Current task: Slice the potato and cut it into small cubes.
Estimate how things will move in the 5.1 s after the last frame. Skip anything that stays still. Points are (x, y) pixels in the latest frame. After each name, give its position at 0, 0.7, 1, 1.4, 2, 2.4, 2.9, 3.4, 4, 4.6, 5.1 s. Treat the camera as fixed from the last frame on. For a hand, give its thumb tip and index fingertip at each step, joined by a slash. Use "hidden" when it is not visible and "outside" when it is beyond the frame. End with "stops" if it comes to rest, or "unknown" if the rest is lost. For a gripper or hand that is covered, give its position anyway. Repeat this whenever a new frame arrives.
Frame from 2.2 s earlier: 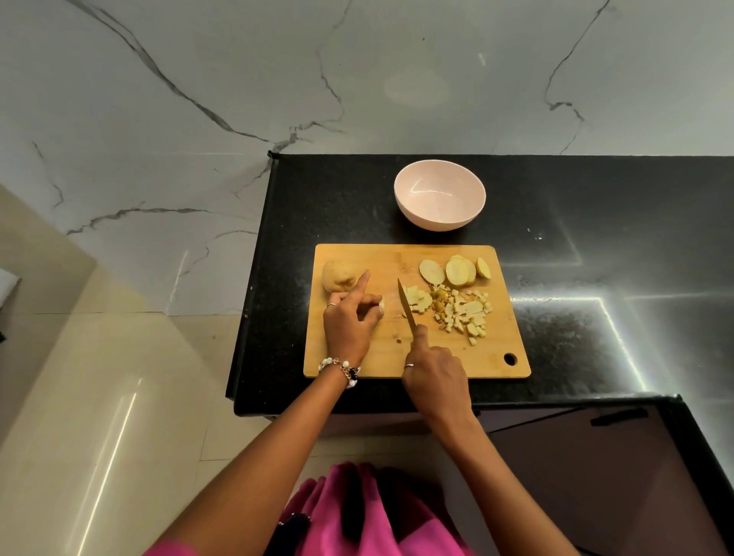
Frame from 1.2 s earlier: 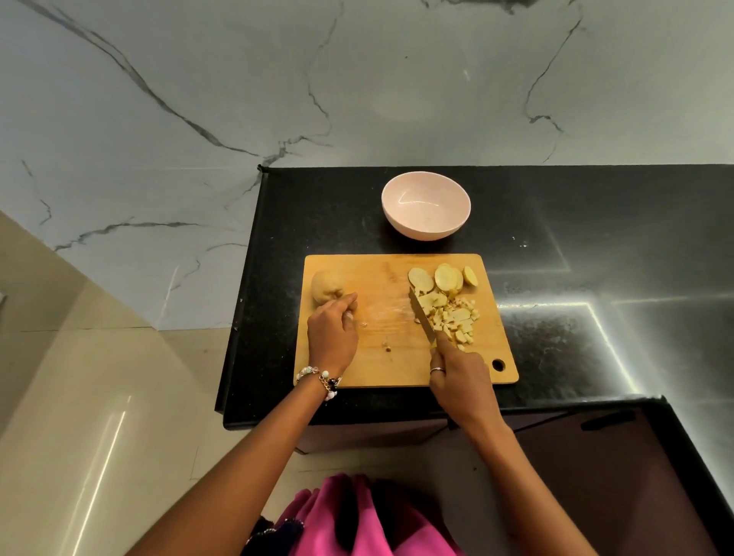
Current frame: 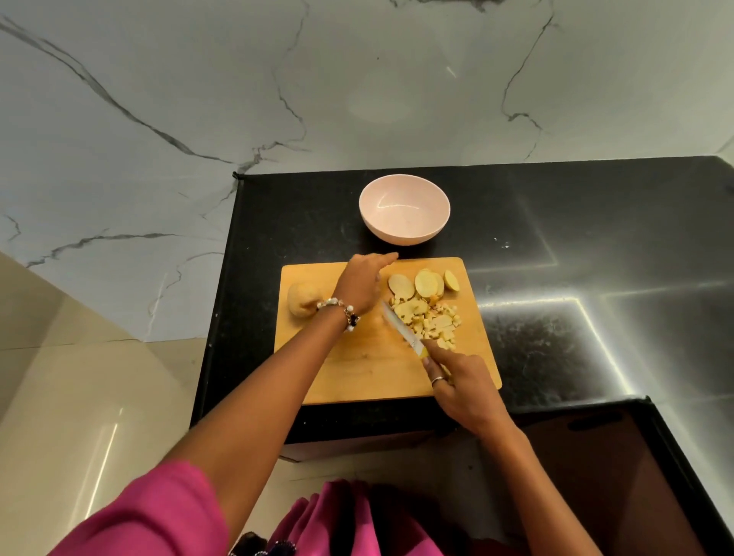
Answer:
kitchen knife: (407, 334) (420, 329) (399, 334) (404, 323) (377, 335) (369, 333) (370, 350) (364, 333) (366, 335) (359, 336) (358, 337)
round potato slice: (401, 287) (394, 285) (379, 278) (366, 306) (359, 329) stops
left hand: (372, 273)/(392, 248) (393, 290)/(397, 252) (376, 271)/(374, 264) (361, 304)/(356, 291) (357, 338)/(362, 301) (364, 338)/(359, 305) (361, 337)/(353, 302) (358, 340)/(349, 296) (355, 341)/(345, 293) (355, 339)/(345, 295) (349, 338)/(339, 295)
right hand: (426, 357)/(422, 332) (440, 356)/(437, 332) (416, 356)/(414, 331) (415, 354)/(419, 327) (386, 363)/(391, 330) (382, 377)/(385, 333) (380, 395)/(383, 348) (374, 370)/(376, 329) (377, 372)/(380, 331) (371, 381)/(374, 336) (367, 372)/(370, 330)

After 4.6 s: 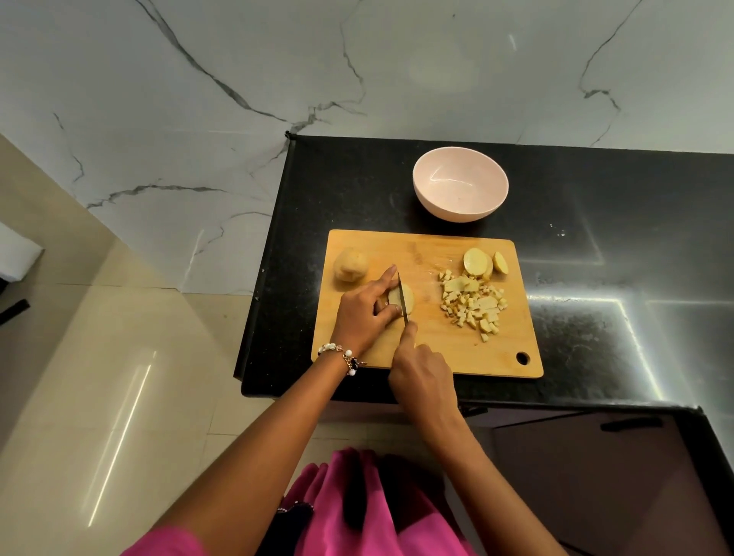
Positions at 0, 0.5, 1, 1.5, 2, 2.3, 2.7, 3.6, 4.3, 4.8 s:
kitchen knife: (405, 306) (404, 307) (404, 326) (399, 302) (400, 325) (428, 306) (432, 303) (418, 298) (416, 301) (417, 321)
left hand: (398, 309)/(393, 264) (392, 308)/(387, 263) (395, 306)/(386, 264) (390, 300)/(378, 260) (393, 299)/(375, 260) (412, 300)/(386, 276) (410, 297)/(400, 271) (409, 295)/(400, 270) (402, 298)/(399, 272) (403, 297)/(396, 262)
right hand: (412, 351)/(419, 308) (409, 341)/(416, 302) (412, 396)/(420, 347) (405, 336)/(410, 296) (408, 366)/(411, 323) (434, 336)/(435, 310) (438, 333)/(445, 306) (427, 329)/(432, 294) (424, 331)/(432, 295) (431, 376)/(434, 331)

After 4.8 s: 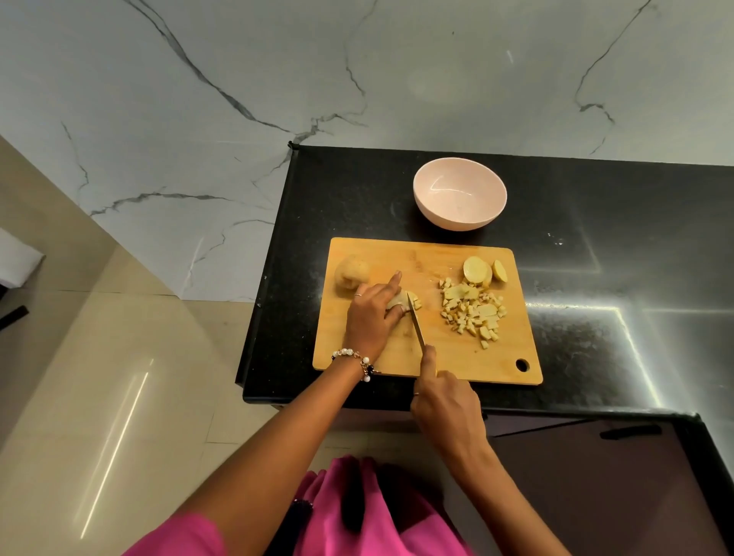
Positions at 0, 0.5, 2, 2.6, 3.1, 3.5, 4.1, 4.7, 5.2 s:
kitchen knife: (417, 328) (405, 301) (399, 308) (399, 320) (387, 326) (412, 318) (415, 328) (435, 294) (490, 298)
left hand: (404, 304)/(397, 270) (397, 304)/(387, 262) (381, 302)/(359, 260) (389, 300)/(356, 262) (364, 303)/(354, 264) (355, 307)/(354, 269) (354, 308)/(355, 270) (362, 303)/(364, 268) (419, 267)/(422, 257)
right hand: (431, 383)/(434, 337) (415, 338)/(419, 300) (409, 341)/(413, 302) (419, 385)/(417, 341) (399, 362)/(403, 320) (424, 365)/(431, 322) (427, 367)/(432, 326) (436, 328)/(444, 307) (500, 324)/(505, 304)

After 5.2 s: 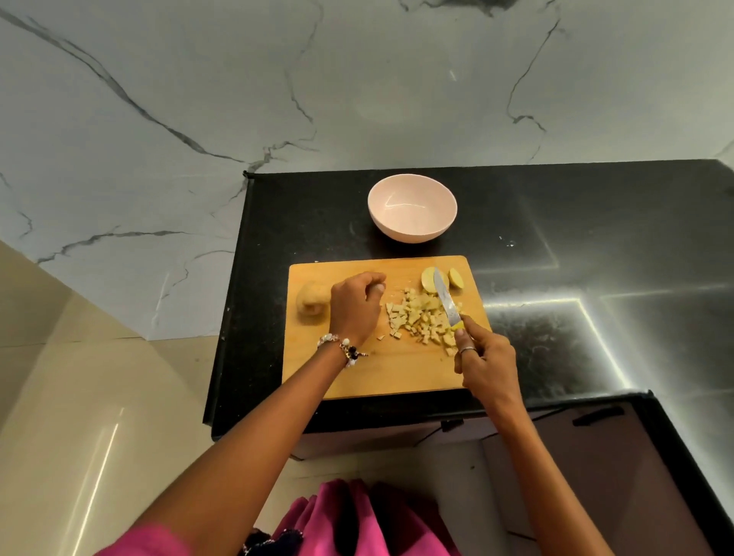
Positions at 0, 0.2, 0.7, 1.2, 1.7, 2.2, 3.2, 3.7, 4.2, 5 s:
kitchen knife: (448, 305) (467, 302) (468, 302) (419, 305) (377, 345) (392, 346) (415, 319) (418, 338) (393, 328) (394, 334)
round potato slice: (432, 279) (432, 279) (437, 277) (372, 316) (354, 331) (357, 332) (355, 330) (370, 329) (376, 321) (376, 322)
left hand: (378, 282)/(381, 272) (440, 276)/(420, 262) (446, 275)/(426, 274) (388, 332)/(382, 300) (364, 344)/(345, 313) (352, 338)/(371, 295) (362, 343)/(349, 294) (374, 341)/(366, 293) (381, 332)/(366, 285) (381, 332)/(356, 284)
right hand: (460, 329)/(463, 309) (476, 327)/(479, 308) (474, 329)/(480, 308) (429, 331)/(434, 311) (391, 386)/(391, 361) (407, 388)/(409, 360) (433, 353)/(434, 315) (437, 404)/(439, 364) (409, 362)/(412, 323) (409, 376)/(410, 337)

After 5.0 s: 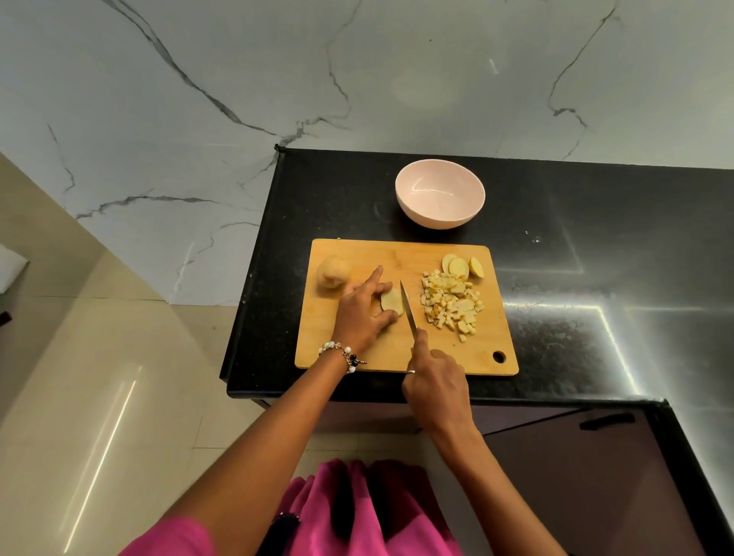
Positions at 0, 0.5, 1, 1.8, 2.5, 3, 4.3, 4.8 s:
kitchen knife: (409, 314) (399, 303) (402, 312) (397, 312) (393, 311) (392, 313) (414, 327) (429, 316)
left hand: (397, 312)/(377, 263) (396, 310)/(376, 263) (393, 312)/(371, 261) (384, 309)/(366, 261) (387, 303)/(360, 264) (385, 302)/(353, 264) (376, 294)/(410, 292) (387, 294)/(381, 285)
right hand: (420, 356)/(425, 318) (410, 348)/(416, 311) (413, 349)/(417, 311) (411, 355)/(415, 314) (402, 365)/(407, 324) (405, 351)/(409, 311) (427, 364)/(429, 323) (443, 337)/(442, 315)

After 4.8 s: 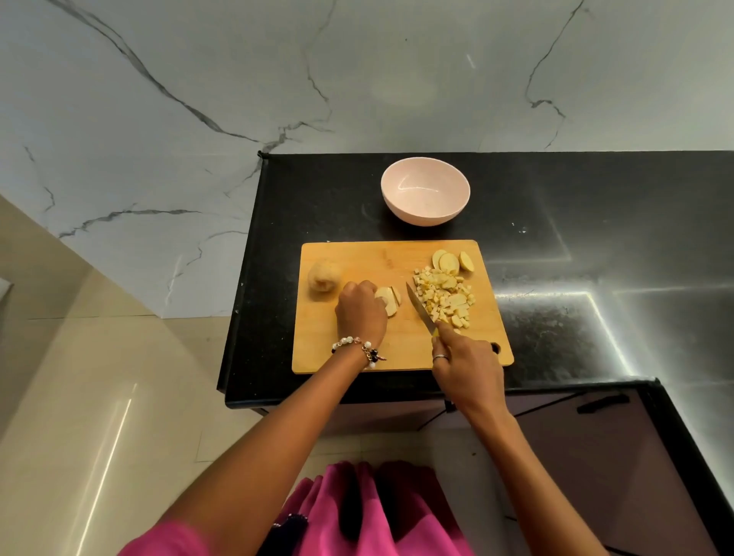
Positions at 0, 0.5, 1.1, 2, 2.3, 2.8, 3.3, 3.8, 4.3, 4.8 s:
kitchen knife: (422, 313) (424, 325) (421, 311) (408, 308) (412, 305) (399, 302) (403, 306) (398, 319) (388, 303) (394, 312)
left hand: (380, 294)/(373, 285) (395, 300)/(371, 283) (395, 305)/(392, 276) (390, 312)/(379, 279) (396, 306)/(384, 276) (396, 305)/(384, 279) (394, 308)/(381, 279) (392, 308)/(381, 283) (384, 308)/(371, 284) (382, 304)/(371, 282)
right hand: (437, 333)/(435, 311) (440, 348)/(437, 317) (436, 335)/(435, 310) (420, 350)/(419, 326) (430, 349)/(428, 321) (409, 365)/(411, 326) (411, 366)/(415, 332) (411, 403)/(412, 355) (401, 338)/(402, 300) (405, 382)/(407, 341)

